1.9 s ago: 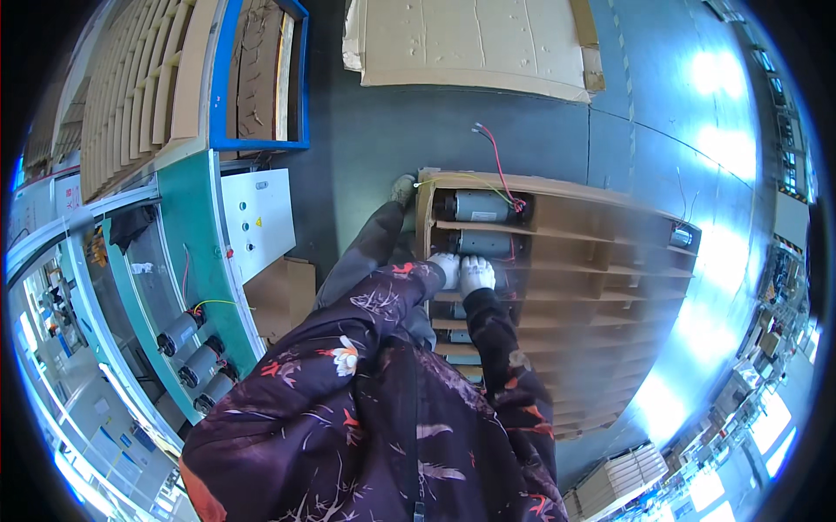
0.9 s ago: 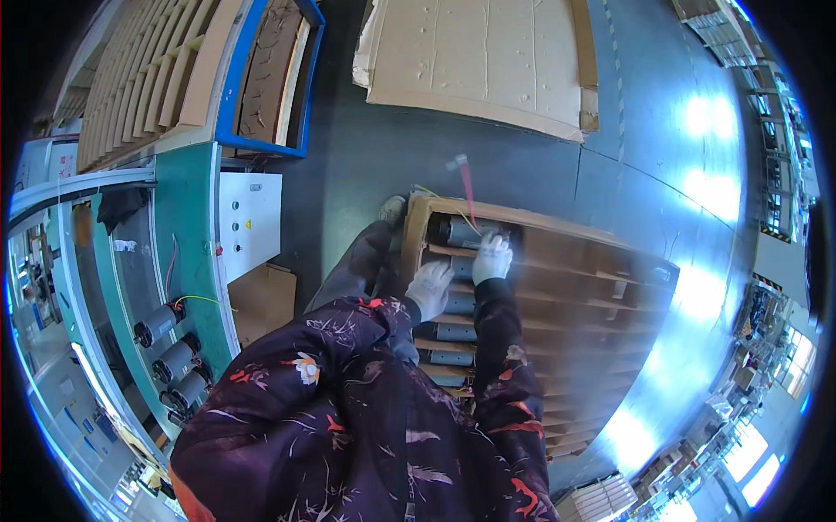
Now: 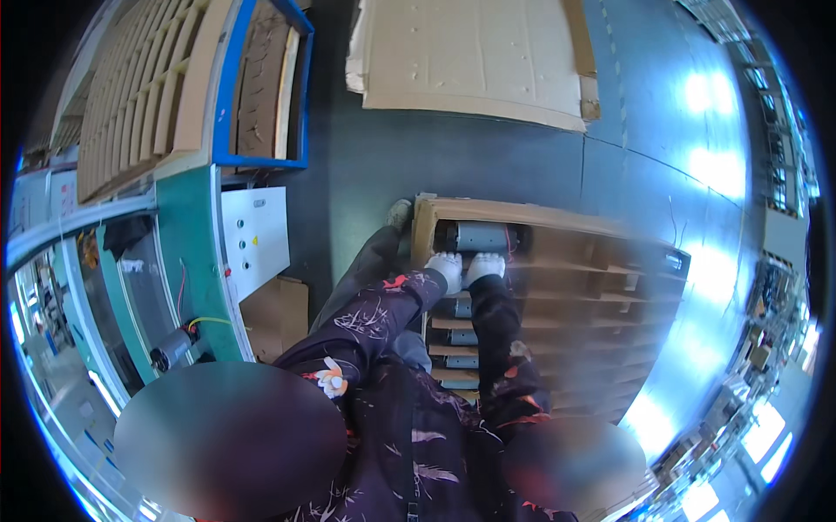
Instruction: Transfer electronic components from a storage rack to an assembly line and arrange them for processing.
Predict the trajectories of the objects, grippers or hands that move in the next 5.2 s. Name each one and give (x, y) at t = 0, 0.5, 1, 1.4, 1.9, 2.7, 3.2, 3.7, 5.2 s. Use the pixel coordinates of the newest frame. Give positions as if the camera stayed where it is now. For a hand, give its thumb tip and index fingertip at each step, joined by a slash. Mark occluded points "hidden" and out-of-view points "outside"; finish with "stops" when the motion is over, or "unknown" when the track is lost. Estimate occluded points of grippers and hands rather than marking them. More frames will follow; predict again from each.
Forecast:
gray cylindrical motor with silver end cap: hidden hidden hidden hidden hidden hidden hidden (231, 427) (237, 469)
left hand: (460, 278)/(457, 257) (452, 271)/(455, 254) (439, 265)/(444, 250) (443, 261)/(467, 261) (400, 340)/(421, 346) (299, 440)/(304, 439) (251, 431)/(254, 428) (233, 421)/(229, 421) (249, 461)/(255, 460)
right hand: (471, 267)/(480, 257) (558, 259)/(559, 264) (552, 263)/(558, 270) (399, 329)/(397, 327) (325, 402)/(328, 394) (253, 412)/(249, 398) (209, 415)/(207, 406) (266, 449)/(266, 440) (226, 469)/(221, 468)

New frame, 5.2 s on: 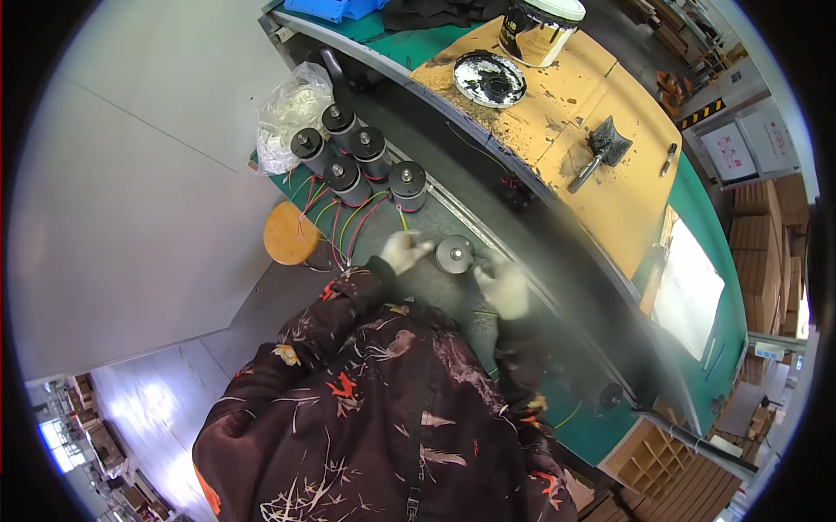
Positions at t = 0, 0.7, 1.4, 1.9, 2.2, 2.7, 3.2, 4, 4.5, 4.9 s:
gray cylindrical motor with silver end cap: (455, 254) (455, 254) (455, 254) (455, 254) (455, 254) (455, 254) (453, 254) (386, 209) stops
black-handled paint brush: (590, 167) (587, 104) (534, 74) (493, 234) (493, 238) (490, 235) (508, 243) (630, 213) (624, 227) (627, 219)
left hand: (431, 249)/(419, 234) (348, 271)/(353, 280) (347, 269)/(354, 275) (344, 273)/(350, 277) (342, 273)/(349, 279) (323, 277)/(317, 281) (452, 277)/(443, 231) (405, 224)/(374, 196) (526, 257)/(522, 237) (515, 243)/(513, 234)
right hand: (477, 272)/(482, 249) (597, 99)/(606, 100) (532, 70)/(544, 77) (500, 225)/(506, 228) (497, 227)/(504, 231) (494, 227)/(500, 231) (511, 236)/(515, 240) (657, 216)/(649, 215) (652, 232)/(640, 226) (655, 227)/(649, 222)

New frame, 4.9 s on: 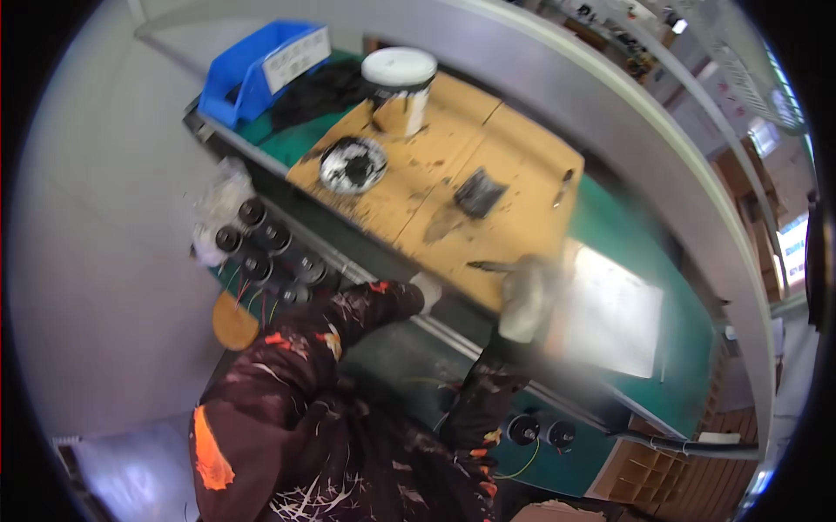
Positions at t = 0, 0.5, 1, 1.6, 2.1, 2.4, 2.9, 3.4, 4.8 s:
gray cylindrical motor with wires: hidden (392, 322) (349, 321) (335, 324) (335, 324) (335, 324) (335, 324) (335, 324) (344, 336)
black-handled paint brush: (503, 268) (529, 276) (526, 273) (382, 189) (383, 154) (361, 281) (370, 328) (367, 324) (442, 232)
left hand: (430, 309)/(427, 300) (407, 332)/(398, 305) (380, 331)/(370, 298) (350, 361)/(349, 354) (310, 365)/(312, 364) (304, 365)/(305, 362) (305, 368)/(305, 364) (306, 367)/(305, 364) (288, 288)/(308, 302)
right hand: (536, 267)/(530, 262) (553, 273)/(538, 267) (555, 265)/(543, 260) (390, 177)/(401, 179) (376, 145)/(392, 151) (358, 273)/(366, 270) (367, 323)/(373, 321) (368, 320)/(376, 316) (374, 335)/(366, 323)

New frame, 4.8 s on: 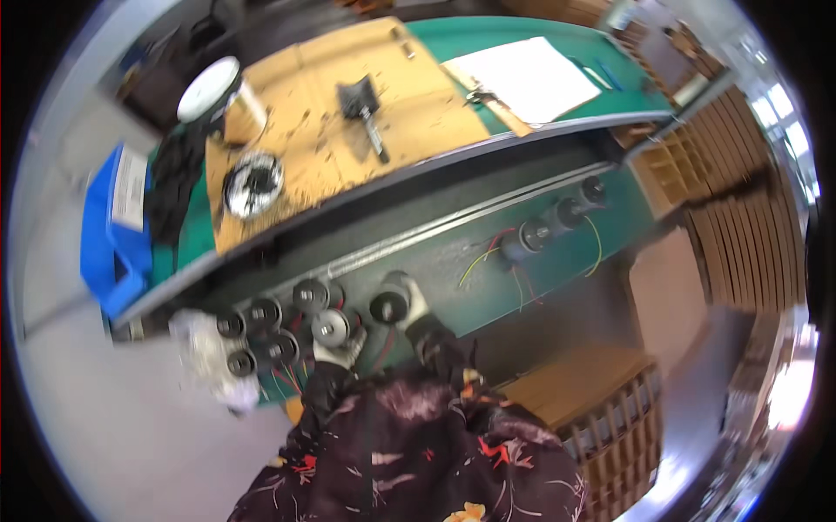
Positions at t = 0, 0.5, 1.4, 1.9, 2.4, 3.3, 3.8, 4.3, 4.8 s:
gray cylindrical motor with silver end cap: (334, 328) (354, 350) (396, 471) (425, 508) outside outside stops
gray cylindrical motor with wires: (392, 301) (460, 398) outside (473, 515) outside stops
left hand: (316, 321)/(340, 313) (343, 322)/(362, 328) (384, 455)/(384, 449) (406, 499)/(405, 491) outside outside outside outside outside
right hand: (409, 275)/(393, 276) (469, 403)/(462, 391) outside (473, 509)/(474, 506) outside/(475, 521) outside outside outside outside

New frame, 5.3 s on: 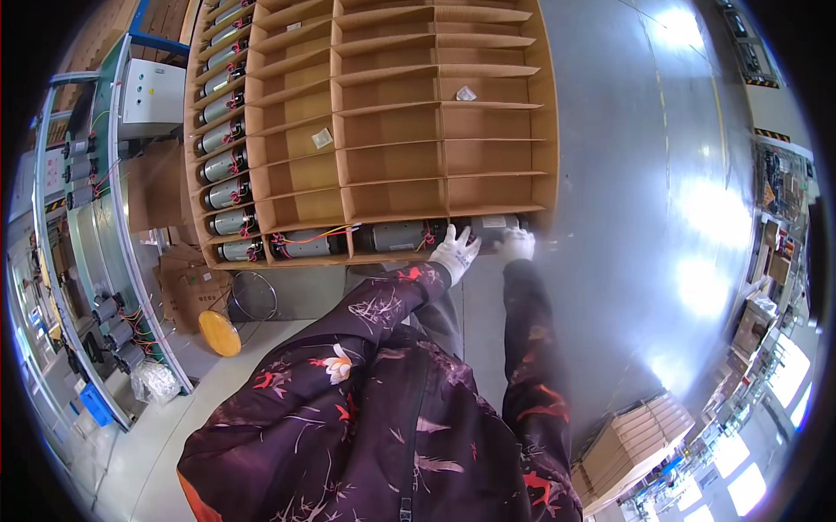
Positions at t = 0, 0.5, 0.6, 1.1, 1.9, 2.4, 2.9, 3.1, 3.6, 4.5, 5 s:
left hand: (465, 258)/(476, 243) (457, 263)/(470, 255) (456, 263)/(470, 253) (422, 298)/(434, 274) (297, 271)/(299, 242) (297, 273)/(302, 258) (295, 268)/(294, 253) (315, 268)/(317, 251) (262, 297)/(260, 285) (133, 288)/(130, 298) (129, 290)/(134, 299)
right hand: (494, 245)/(506, 238) (470, 269)/(482, 248) (469, 265)/(479, 246) (462, 256)/(477, 246) (318, 252)/(326, 250) (310, 271)/(313, 259) (306, 266)/(312, 253) (333, 269)/(344, 250) (323, 259)/(338, 249) (154, 247)/(158, 239) (103, 287)/(115, 298)

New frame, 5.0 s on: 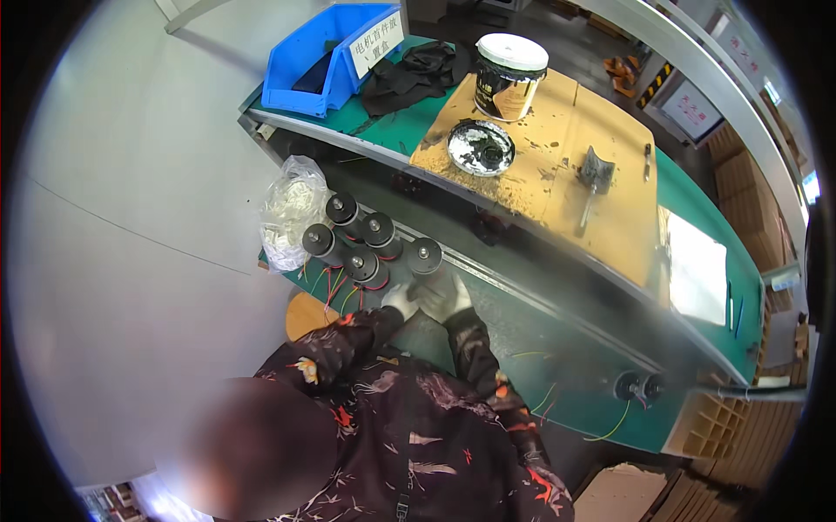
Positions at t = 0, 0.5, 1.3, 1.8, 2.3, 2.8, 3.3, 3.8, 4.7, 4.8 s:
gray cylindrical motor with wires: (427, 265) (426, 292) (311, 497) (284, 510) outside outside stops
gray cylindrical motor with wires: (364, 268) (372, 270) (353, 339) (312, 409) (300, 454) (300, 519) outside outside stops
left hand: (419, 301)/(408, 285) (361, 262)/(384, 270) (367, 321)/(372, 326) (317, 399)/(317, 396) (298, 445)/(297, 441) (299, 521)/(313, 514) outside outside outside (306, 521)/(309, 517)
right hand: (458, 272)/(427, 276) (456, 276)/(440, 271) (313, 504)/(329, 492) (288, 513)/(295, 509) (322, 517)/(340, 519) outside outside outside outside outside

